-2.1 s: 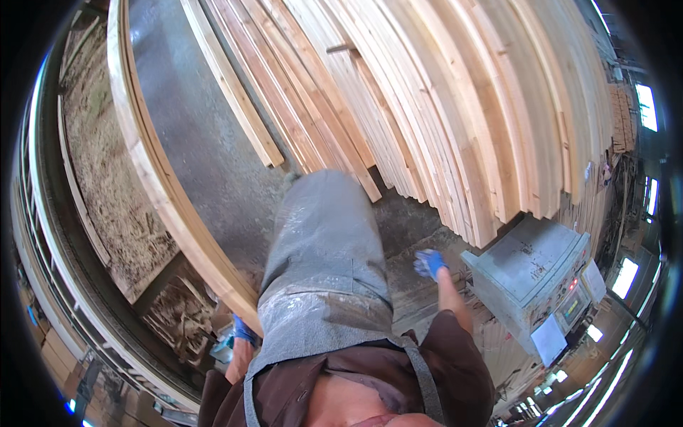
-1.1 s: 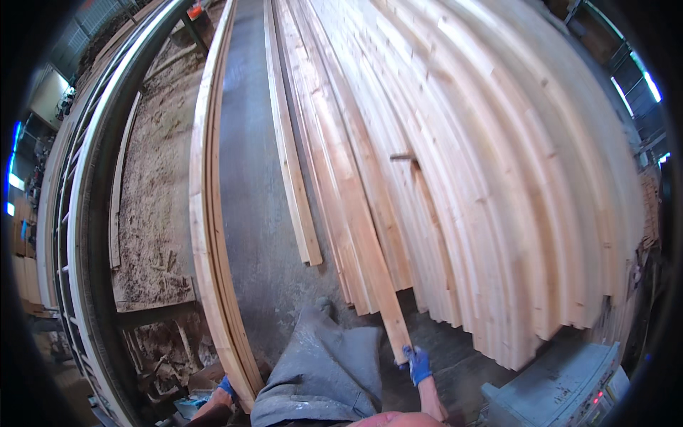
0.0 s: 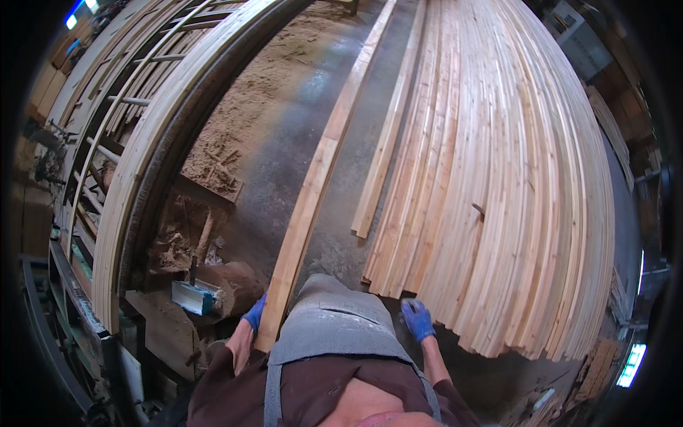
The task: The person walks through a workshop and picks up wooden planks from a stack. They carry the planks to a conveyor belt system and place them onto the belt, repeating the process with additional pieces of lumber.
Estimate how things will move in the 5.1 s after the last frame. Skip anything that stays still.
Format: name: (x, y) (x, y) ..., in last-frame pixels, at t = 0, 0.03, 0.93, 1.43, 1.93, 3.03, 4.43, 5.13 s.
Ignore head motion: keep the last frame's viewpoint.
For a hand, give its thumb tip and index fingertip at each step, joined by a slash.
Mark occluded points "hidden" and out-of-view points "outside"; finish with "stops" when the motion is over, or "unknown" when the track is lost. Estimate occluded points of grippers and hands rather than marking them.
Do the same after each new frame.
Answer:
bundle of long wooden planks: (320, 171) (322, 167) (293, 127) (200, 134) (128, 163) (150, 142) (115, 187) (131, 178)
left hand: (266, 291)/(278, 295) (265, 291)/(277, 293) (219, 270)/(224, 265) (123, 235)/(133, 231) (77, 223)/(82, 226) (101, 206)/(110, 208) (97, 193)/(92, 205) (100, 192)/(93, 200)
right hand: (403, 305)/(403, 306) (396, 292)/(395, 294) (293, 109)/(266, 117) (205, 95)/(176, 114) (160, 87)/(143, 103) (136, 130)/(140, 126) (107, 131)/(109, 132) (130, 134)/(140, 128)

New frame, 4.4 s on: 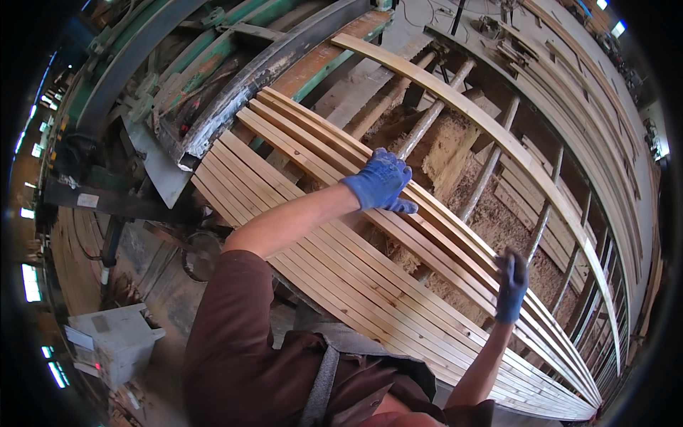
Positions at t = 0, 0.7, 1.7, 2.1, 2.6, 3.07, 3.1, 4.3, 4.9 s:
bundle of long wooden planks: (422, 222) (422, 254) (474, 293) (414, 250) stops
long wooden plank: hidden hidden hidden hidden hidden hidden hidden (470, 239) (515, 307)
left hand: (414, 207)/(403, 174) (412, 224)/(408, 190) (389, 302)/(402, 271) (391, 305)/(390, 271) (266, 360)/(268, 356) (269, 378)/(276, 381) (267, 371)/(274, 374) (450, 222)/(464, 204) (424, 214)/(428, 202)
right hand: (509, 258)/(508, 251) (484, 277)/(485, 287) (485, 265)/(482, 271) (473, 291)/(476, 279) (302, 318)/(304, 309) (308, 310)/(306, 301) (333, 302)/(334, 292) (503, 252)/(497, 263) (505, 296)/(512, 299)

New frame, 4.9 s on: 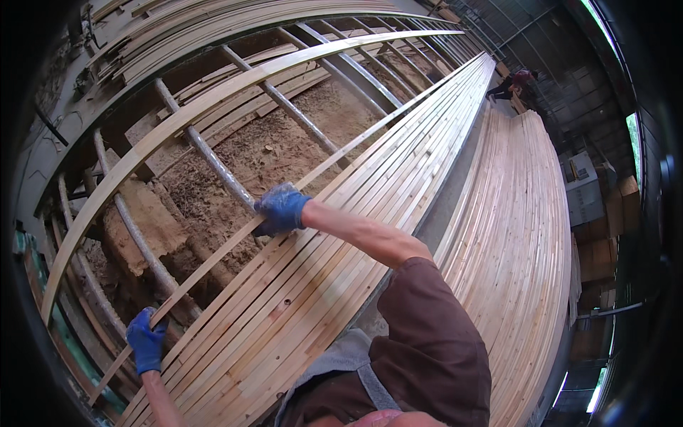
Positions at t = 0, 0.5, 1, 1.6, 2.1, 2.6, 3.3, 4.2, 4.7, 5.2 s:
long wooden plank: (299, 187) (311, 174) (265, 236) (152, 370) stops
teal glue applicator box: outside outside outside outside outside outside (203, 316) (188, 321) (184, 328) (181, 340)
left hand: (164, 320)/(153, 313) (170, 325)/(148, 300) (183, 328)/(179, 323) (285, 419)/(272, 419) (400, 415)/(401, 406) (340, 426)/(338, 426) outside (111, 414)/(111, 425) (127, 426)/outside outside
right hand: (260, 232)/(271, 214) (254, 222)/(267, 202) (255, 226)/(272, 220) (238, 352)/(231, 347) (269, 422)/(265, 418) outside (240, 287)/(232, 280) (234, 300)/(207, 287) (221, 311)/(206, 291) (224, 316)/(213, 310)

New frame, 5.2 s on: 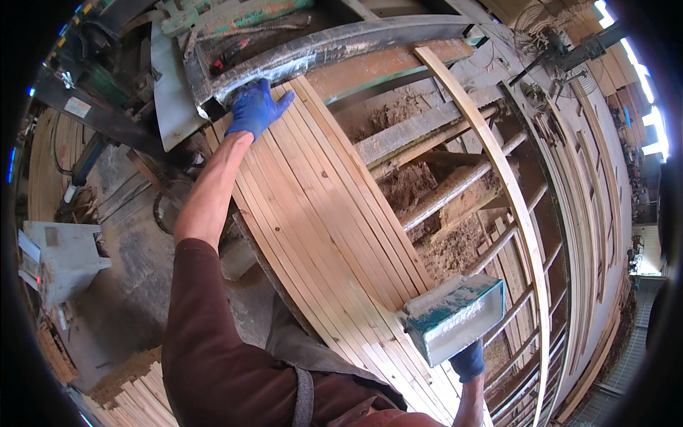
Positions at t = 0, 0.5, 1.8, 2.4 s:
teal glue applicator box: (455, 318) (386, 182) (317, 155) (348, 311)
left hand: (291, 94)/(264, 81) (255, 123)/(249, 105) (227, 249)/(243, 249) (222, 161)/(264, 151)
right hand: (444, 343)/(447, 331) (394, 210)/(394, 190) (331, 187)/(334, 177) (386, 327)/(387, 313)

